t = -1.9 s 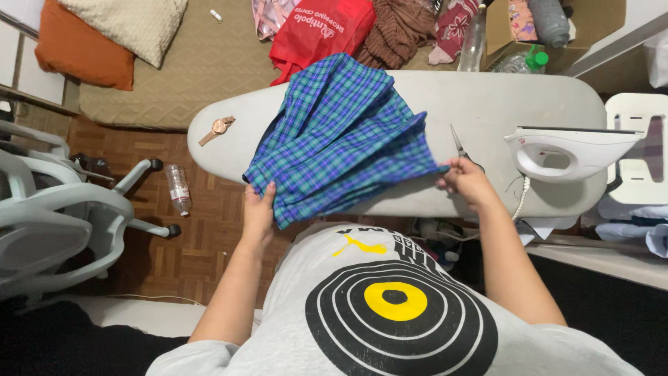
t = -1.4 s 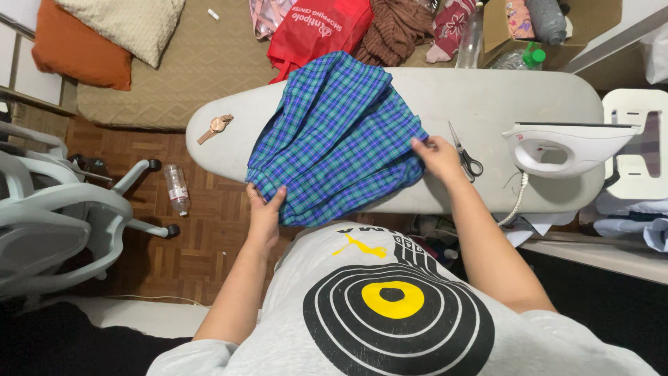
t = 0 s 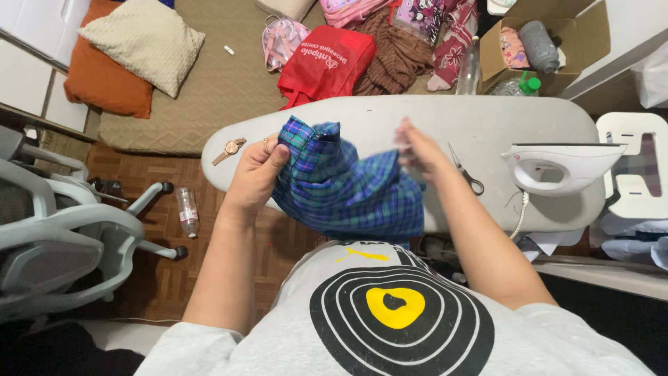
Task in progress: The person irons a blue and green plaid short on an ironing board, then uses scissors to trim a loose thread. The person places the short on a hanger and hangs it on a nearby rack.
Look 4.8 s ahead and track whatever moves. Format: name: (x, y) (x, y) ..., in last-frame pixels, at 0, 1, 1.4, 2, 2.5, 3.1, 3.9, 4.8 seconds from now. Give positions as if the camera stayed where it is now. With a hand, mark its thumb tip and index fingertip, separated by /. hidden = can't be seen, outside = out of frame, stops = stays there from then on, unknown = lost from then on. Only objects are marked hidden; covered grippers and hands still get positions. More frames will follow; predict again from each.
blue and green plaid shorts: (344, 188) (334, 168) (350, 185) (373, 193) (386, 116) (392, 182) (361, 136) (363, 150)
left hand: (283, 149)/(295, 160) (297, 132)/(302, 126) (356, 185)/(363, 142) (324, 164)/(323, 134) (336, 57)/(333, 23) (316, 172)/(331, 136) (333, 159)/(330, 149) (375, 202)/(373, 206)
right hand: (404, 124)/(395, 134) (424, 167)/(426, 155) (415, 153)/(419, 137) (430, 177)/(442, 162) (512, 83)/(513, 64) (499, 162)/(484, 128) (413, 170)/(430, 155) (406, 215)/(408, 203)

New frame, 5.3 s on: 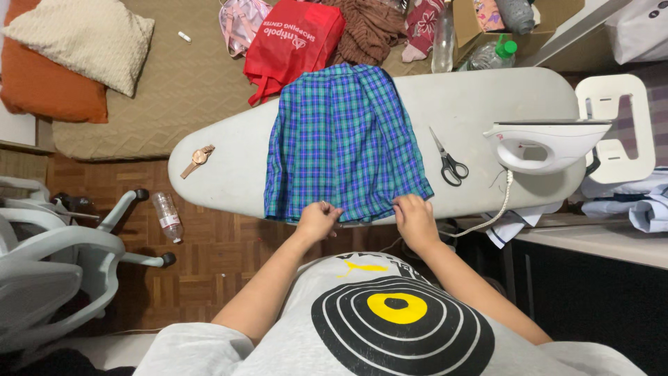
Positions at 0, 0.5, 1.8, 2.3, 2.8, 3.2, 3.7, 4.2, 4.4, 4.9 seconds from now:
blue and green plaid shorts: (342, 146) (344, 145) (338, 149) (335, 149) (336, 150) (329, 138) stops
white clothes iron: (546, 146) (546, 146) (546, 146) (546, 146) (546, 146) (546, 146) (546, 146) (487, 142) (410, 182) (373, 140)
left hand: (342, 210)/(336, 218) (334, 214)/(326, 201) (384, 179)/(380, 183) (388, 170)/(377, 178) (377, 189)/(360, 168) (369, 218)/(382, 209) (359, 227)/(376, 204) (357, 227)/(372, 205) (355, 225)/(372, 205) (355, 225)/(370, 211)
right hand: (395, 207)/(395, 200) (392, 210)/(411, 204) (413, 194)/(407, 202) (404, 201)/(402, 204) (390, 218)/(396, 230) (390, 207)/(393, 182) (496, 174)/(533, 171) (493, 132)/(494, 139) (411, 158)/(418, 164) (365, 112)/(382, 116)

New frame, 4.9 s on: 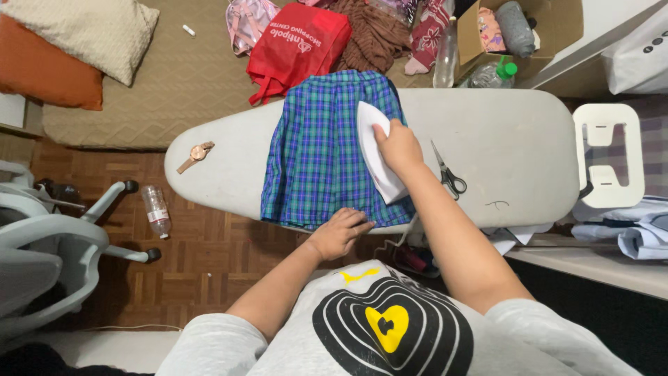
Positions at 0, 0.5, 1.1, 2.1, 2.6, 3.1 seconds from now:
white clothes iron: (382, 155) (387, 169) (395, 212) (366, 178) (366, 183) (358, 183)
left hand: (356, 238)/(373, 225) (327, 218)/(339, 203) (328, 223)/(343, 207) (324, 218)/(327, 209) (274, 186)/(273, 184) (274, 193)/(273, 197)
right hand: (376, 127)/(392, 131) (382, 142)/(398, 141) (391, 192)/(404, 178) (361, 149)/(374, 139) (359, 153)/(369, 143) (352, 157)/(368, 145)

